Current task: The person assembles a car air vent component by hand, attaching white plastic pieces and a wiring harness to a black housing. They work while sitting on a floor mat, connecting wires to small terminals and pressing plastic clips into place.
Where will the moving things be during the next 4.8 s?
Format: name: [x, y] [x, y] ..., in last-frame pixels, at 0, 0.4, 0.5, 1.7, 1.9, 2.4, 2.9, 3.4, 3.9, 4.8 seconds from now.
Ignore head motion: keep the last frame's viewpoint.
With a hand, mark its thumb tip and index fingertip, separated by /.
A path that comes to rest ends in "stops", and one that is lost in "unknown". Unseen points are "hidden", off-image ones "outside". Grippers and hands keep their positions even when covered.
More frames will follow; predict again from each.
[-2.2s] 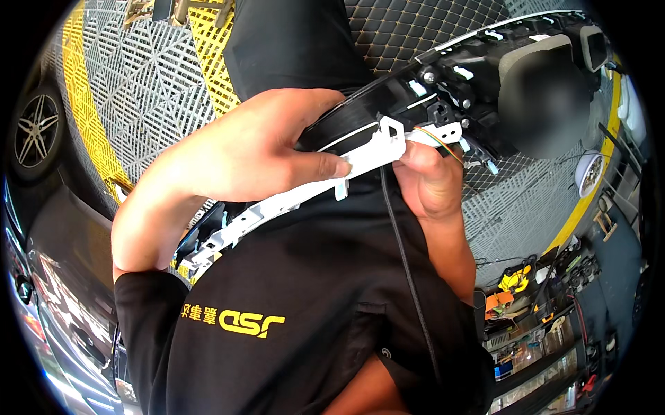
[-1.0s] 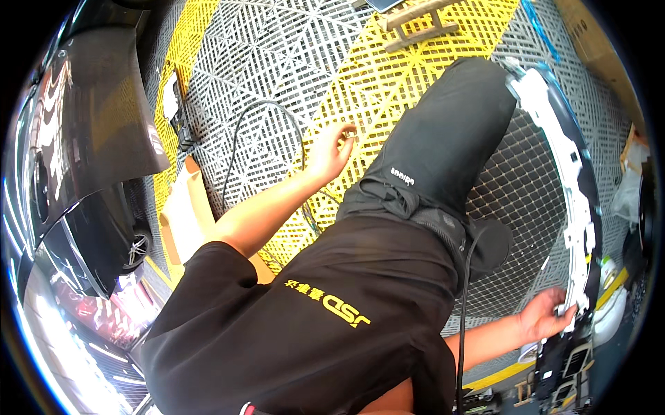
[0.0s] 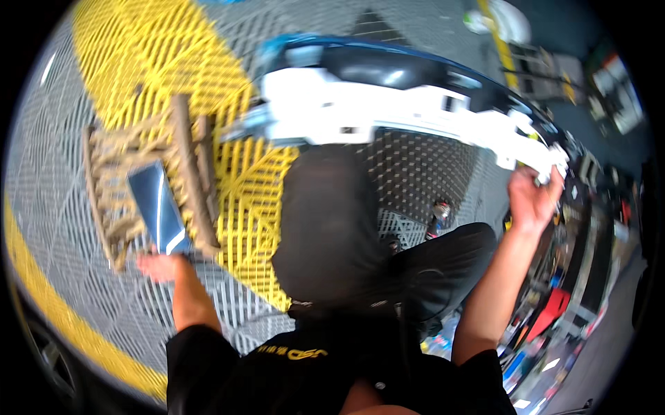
black dashboard air vent panel with white bracket and wires: [468, 114] [507, 177] [513, 199] [499, 295] [488, 295] [438, 260] [432, 238] [487, 262] [479, 259] [472, 238]
left hand: [149, 251]/[134, 257] [146, 227]/[133, 243] [145, 224]/[131, 240] [359, 315]/[373, 314] [429, 295]/[454, 261] [405, 267]/[420, 259] [433, 234]/[433, 211] [500, 272]/[502, 228] [507, 257]/[512, 234] [478, 247]/[499, 221]
right hand: [554, 168]/[551, 150] [547, 221]/[549, 211] [546, 246]/[549, 234] [506, 323]/[511, 316] [494, 320]/[497, 314] [458, 264]/[456, 260] [450, 234]/[451, 231] [482, 271]/[495, 259] [481, 266]/[477, 244] [438, 278]/[447, 264]

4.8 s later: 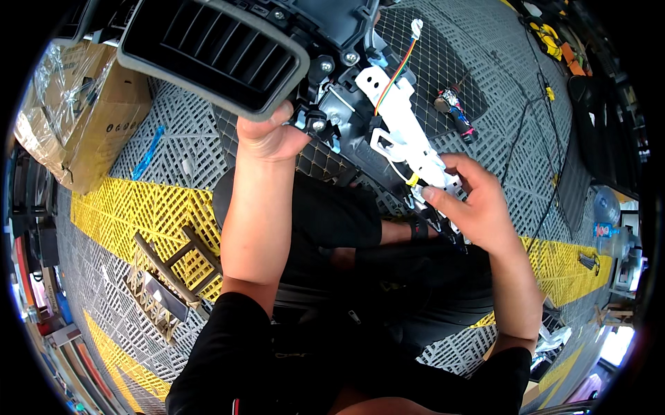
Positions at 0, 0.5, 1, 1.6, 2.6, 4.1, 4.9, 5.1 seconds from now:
black dashboard air vent panel with white bracket and wires: [338, 99] [337, 96] [343, 96] [353, 100] [352, 81] [349, 91] stops
left hand: [265, 114]/[297, 40] [223, 139]/[262, 53] [229, 146]/[281, 50] [307, 126]/[348, 5] [316, 62]/[327, 39] [318, 46]/[327, 41] [325, 48]/[328, 40] [323, 50]/[324, 41]
right hand: [429, 193]/[431, 159] [430, 62]/[410, 51] [426, 71]/[415, 60] [466, 81]/[452, 51] [449, 214]/[494, 151] [436, 161]/[443, 135] stops

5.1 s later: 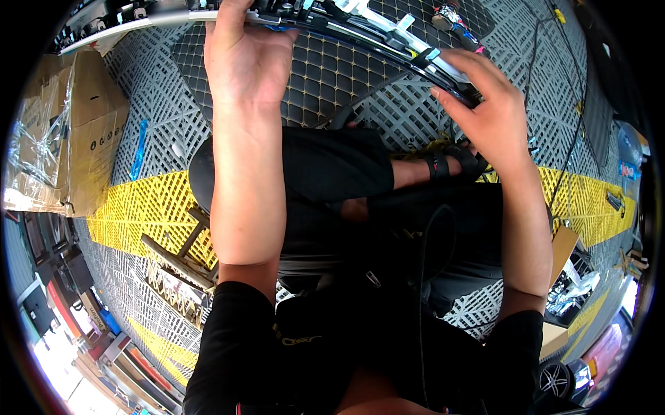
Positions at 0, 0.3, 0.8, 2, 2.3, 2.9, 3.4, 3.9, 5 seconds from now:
black dashboard air vent panel with white bracket and wires: [306, 15] [309, 16] [261, 13] [423, 40] [444, 28] [436, 18] [432, 19] [428, 21] [407, 46]
left hand: outside outside [103, 33]/outside [445, 102]/[426, 14] [444, 73]/outside [437, 63]/outside [438, 59]/outside [430, 54]/outside [406, 90]/[376, 19]
right hand: [441, 90]/[445, 53] [435, 96]/[443, 56] [397, 143]/[415, 81] [468, 100]/[464, 73] [505, 88]/[516, 42] [454, 68]/outside [456, 70]/[440, 4] [460, 69]/[442, 8] [466, 107]/[446, 54]

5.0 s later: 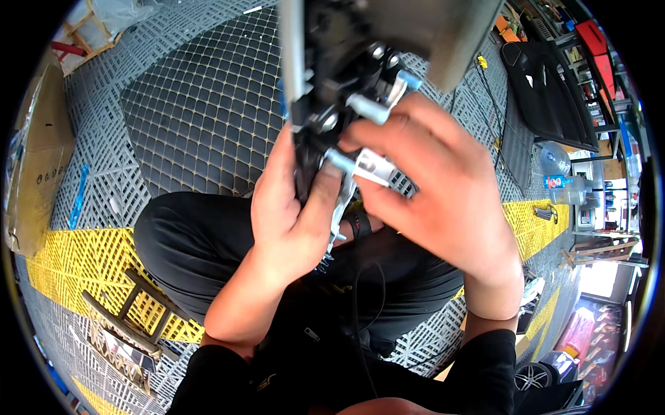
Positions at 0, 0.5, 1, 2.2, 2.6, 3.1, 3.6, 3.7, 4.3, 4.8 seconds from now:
black dashboard air vent panel with white bracket and wires: [332, 130] [337, 126] [331, 86] [348, 81] [344, 80] [320, 85] [318, 98] [326, 97] [338, 103] [337, 100]
left hand: [330, 165]/[310, 104] [338, 166]/[319, 101] [337, 118]/[319, 72] [343, 125]/[324, 65] [339, 122]/[317, 65] [321, 118]/[297, 72] [330, 147]/[295, 75] [332, 147]/[300, 74] [345, 157]/[312, 77] [334, 161]/[315, 82]
right hand: [378, 177]/[363, 138] [376, 180]/[364, 134] [396, 96]/[350, 84] [359, 110]/[361, 66] [352, 99]/[361, 69] [420, 68]/[406, 37] [354, 133]/[337, 93] [356, 131]/[341, 100] [370, 129]/[355, 112] [367, 125]/[354, 107]

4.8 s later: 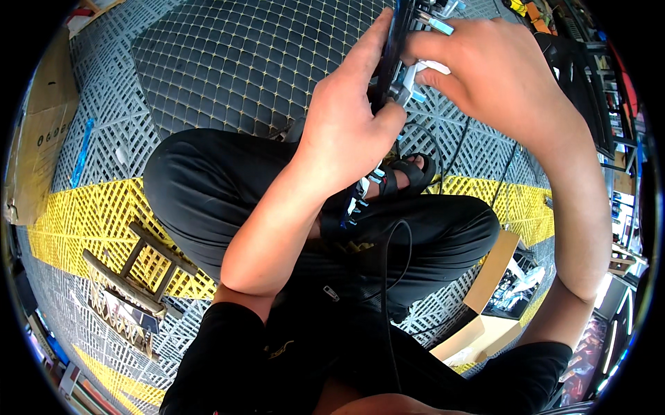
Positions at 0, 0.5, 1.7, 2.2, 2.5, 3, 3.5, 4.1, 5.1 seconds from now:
black dashboard air vent panel with white bracket and wires: [400, 41] [356, 28] [293, 16] outside outside [74, 79] [66, 72] [65, 105] [182, 14]
left hand: [389, 103]/[378, 20] [349, 89]/[349, 17] [371, 80]/[333, 30] [345, 86]/[293, 7] [218, 145]/outside [129, 177]/[177, 78] [132, 201]/[198, 68] [154, 223]/[197, 105] [64, 115]/outside
right hand: [428, 72]/[416, 52] [484, 70]/[483, 62] [342, 143]/[341, 137] [351, 164]/[346, 109] [321, 194]/[344, 120] [267, 218]/[308, 146] [272, 212]/[304, 141] [269, 225]/[303, 157] [336, 132]/[305, 118]

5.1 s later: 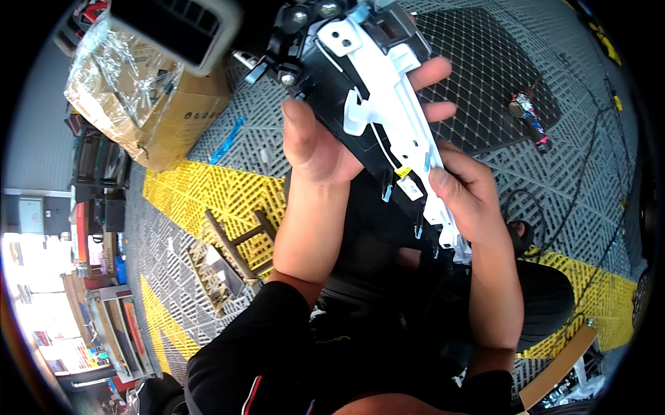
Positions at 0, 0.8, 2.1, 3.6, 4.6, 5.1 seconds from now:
black dashboard air vent panel with white bracket and wires: [332, 83] [394, 93] [412, 93] [403, 98] [404, 98] [399, 94]
left hand: [281, 118]/[385, 23] [413, 135]/[422, 85] [435, 133]/[405, 61] [431, 134]/[420, 77] [430, 138]/[419, 80] [416, 141]/[426, 94]
right hand: [426, 173]/[411, 161] [459, 166]/[463, 141] [434, 97]/[425, 80] [426, 74]/[440, 69] [428, 86]/[442, 73] [428, 93]/[430, 78]

